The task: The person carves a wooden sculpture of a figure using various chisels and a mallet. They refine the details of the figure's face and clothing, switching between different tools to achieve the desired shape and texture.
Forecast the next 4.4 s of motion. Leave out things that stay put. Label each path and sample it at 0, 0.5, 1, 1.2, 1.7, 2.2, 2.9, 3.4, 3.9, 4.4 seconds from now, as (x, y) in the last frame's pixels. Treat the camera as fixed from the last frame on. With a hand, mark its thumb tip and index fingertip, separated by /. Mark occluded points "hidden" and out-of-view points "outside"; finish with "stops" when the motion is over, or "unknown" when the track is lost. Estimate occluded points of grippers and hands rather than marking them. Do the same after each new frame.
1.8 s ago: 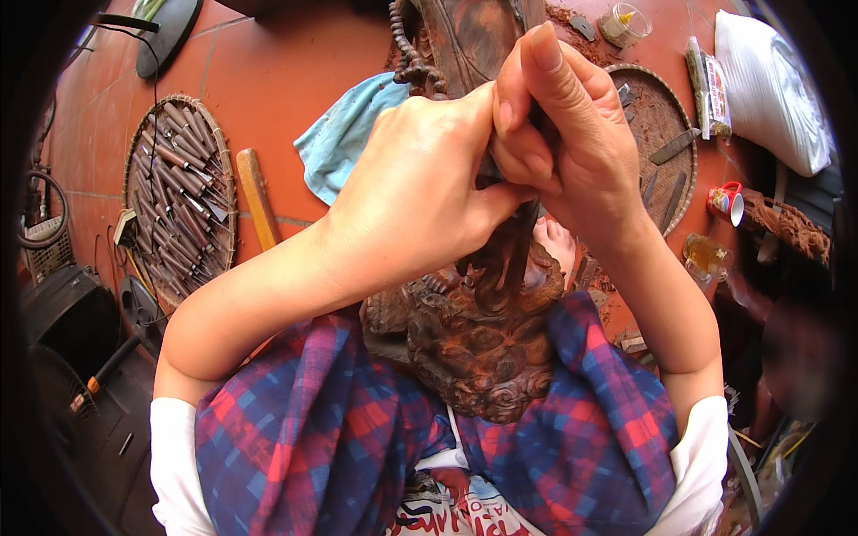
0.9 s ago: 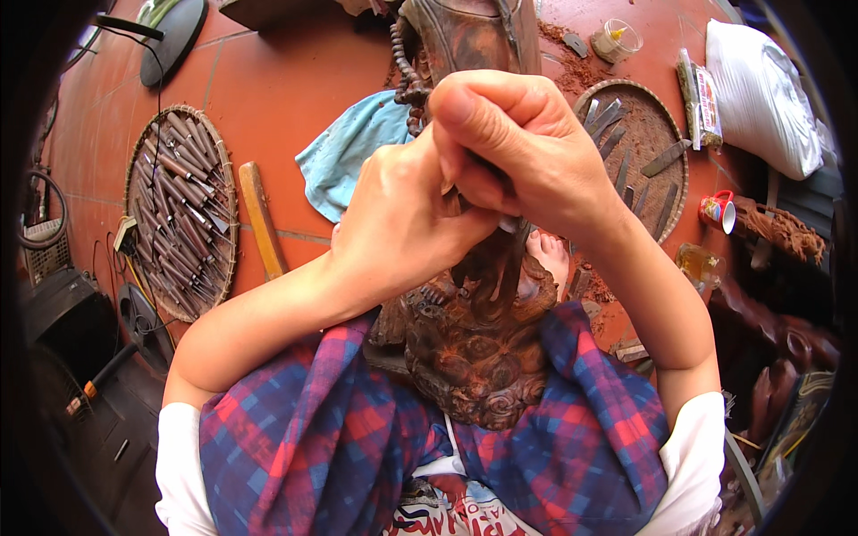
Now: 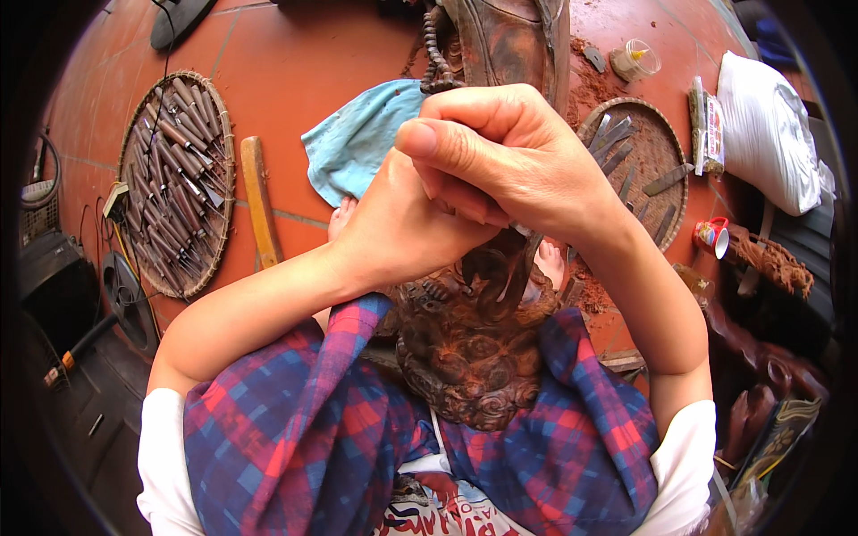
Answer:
flat steel scraper blade: hidden hidden hidden (478, 202) (489, 203) (547, 118) (484, 183) stops
left hand: (503, 204)/(497, 200) (510, 219)/(502, 188) (532, 211)/(517, 188) (525, 212)/(510, 176) (526, 201)/(523, 193) (565, 157)/(545, 189) (531, 202)/(508, 134) (528, 206)/(522, 119) (527, 201)/(519, 150) (528, 203)/(526, 113)
right hand: (395, 140)/(413, 194) (429, 160)/(469, 213) (441, 141)/(487, 205) (448, 101)/(483, 186) (484, 99)/(500, 176) (568, 93)/(524, 47) (504, 68)/(515, 175) (479, 65)/(511, 174) (486, 77)/(520, 187) (464, 72)/(509, 185)

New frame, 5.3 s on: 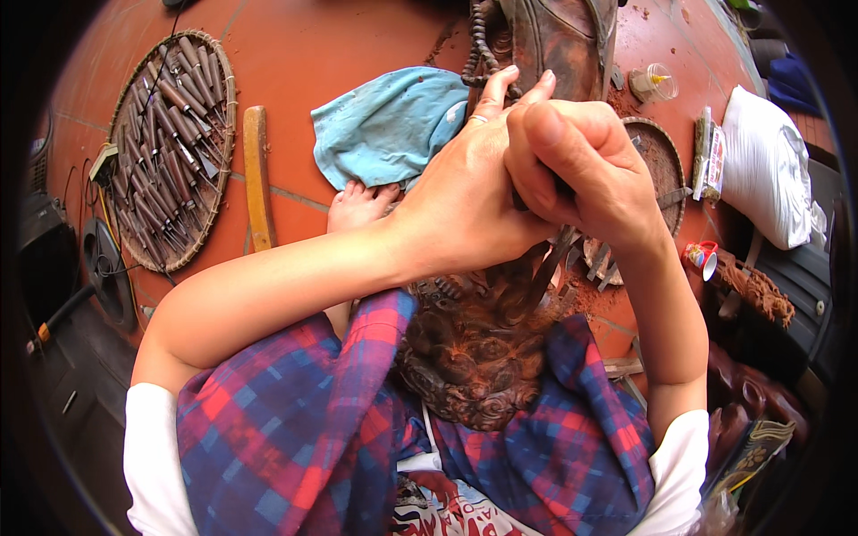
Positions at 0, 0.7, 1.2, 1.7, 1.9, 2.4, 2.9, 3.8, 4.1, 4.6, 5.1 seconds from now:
left hand: (557, 210)/(568, 138) (561, 211)/(571, 162) (561, 206)/(567, 168) (563, 211)/(567, 163) (555, 212)/(564, 150) (562, 206)/(571, 140) (560, 207)/(569, 125) (538, 213)/(548, 105) (531, 212)/(542, 99) (530, 217)/(551, 125) (537, 211)/(560, 138)
right hand: (533, 96)/(551, 205) (604, 80)/(595, 203) (566, 94)/(577, 207) (574, 91)/(575, 202) (569, 72)/(573, 186) (572, 73)/(575, 185) (574, 60)/(570, 169) (532, 77)/(545, 177) (526, 81)/(538, 184) (575, 102)/(553, 201) (569, 99)/(557, 205)

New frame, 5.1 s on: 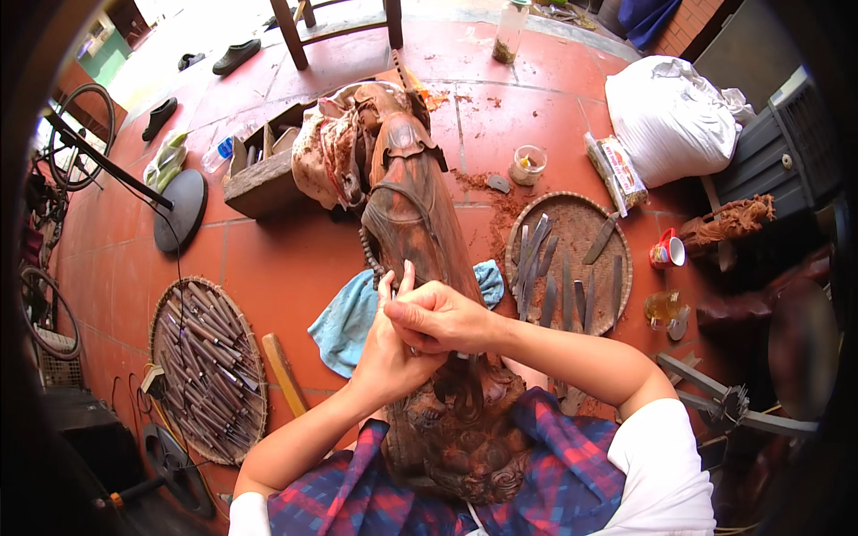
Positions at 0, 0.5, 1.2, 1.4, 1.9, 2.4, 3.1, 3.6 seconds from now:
left hand: (446, 344)/(435, 294) (452, 347)/(441, 294) (446, 347)/(413, 266) (449, 347)/(424, 265) (451, 347)/(426, 283) (454, 343)/(431, 286) (470, 339)/(448, 292) (451, 339)/(430, 288)
right hand: (387, 299)/(426, 344) (387, 306)/(431, 349) (376, 306)/(425, 347) (379, 317)/(426, 352) (373, 313)/(422, 351) (371, 319)/(415, 349) (426, 290)/(460, 336) (375, 309)/(421, 347)

